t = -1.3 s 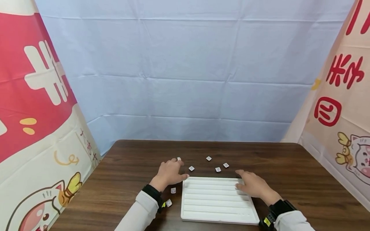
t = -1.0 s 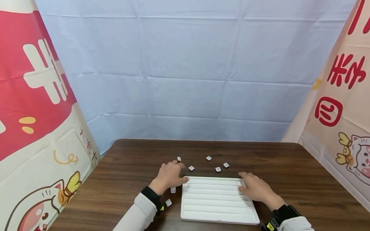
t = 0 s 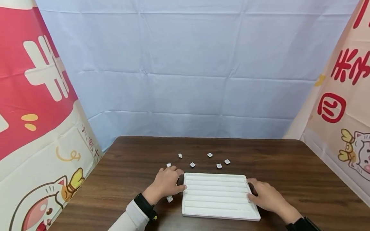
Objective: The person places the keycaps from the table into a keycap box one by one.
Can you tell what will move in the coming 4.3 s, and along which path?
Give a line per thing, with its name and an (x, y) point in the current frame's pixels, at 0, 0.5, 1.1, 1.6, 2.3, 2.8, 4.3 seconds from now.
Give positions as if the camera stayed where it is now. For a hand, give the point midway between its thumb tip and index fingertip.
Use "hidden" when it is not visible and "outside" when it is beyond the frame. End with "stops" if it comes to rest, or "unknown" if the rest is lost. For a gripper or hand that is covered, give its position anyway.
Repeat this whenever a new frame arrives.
left hand: (189, 179) (187, 185) (182, 190) (180, 192) (179, 196) (177, 201) (172, 199)
right hand: (251, 188) (252, 192) (254, 197) (255, 199) (255, 200) (256, 199) (254, 202)

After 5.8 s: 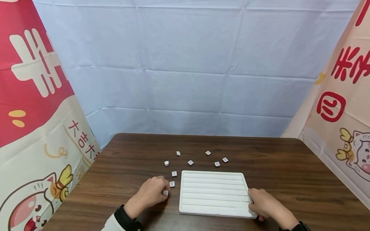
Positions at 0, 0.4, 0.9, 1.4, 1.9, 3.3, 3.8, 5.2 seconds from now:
white keycap: (165, 192) (166, 192) (166, 194) (166, 193) (166, 191) (179, 175) (180, 173) (185, 173)
left hand: (170, 192) (171, 193) (171, 195) (171, 194) (171, 192) (185, 177) (185, 175) (190, 175)

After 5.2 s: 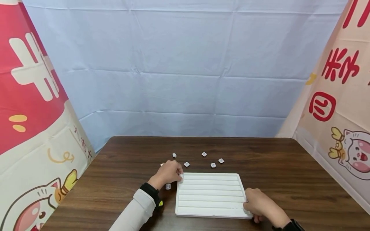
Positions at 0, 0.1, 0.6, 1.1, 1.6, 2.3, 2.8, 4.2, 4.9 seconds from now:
left hand: (186, 177) (187, 177) (188, 177) (188, 177) (189, 177) (189, 176) (189, 175) (181, 160) (178, 157)

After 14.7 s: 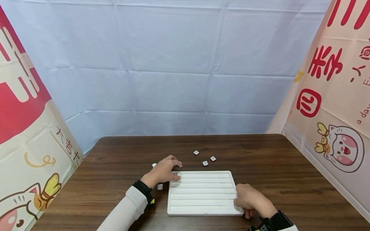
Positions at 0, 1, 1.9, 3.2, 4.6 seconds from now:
left hand: (185, 172) (167, 169) (161, 165) (160, 162) (162, 166)

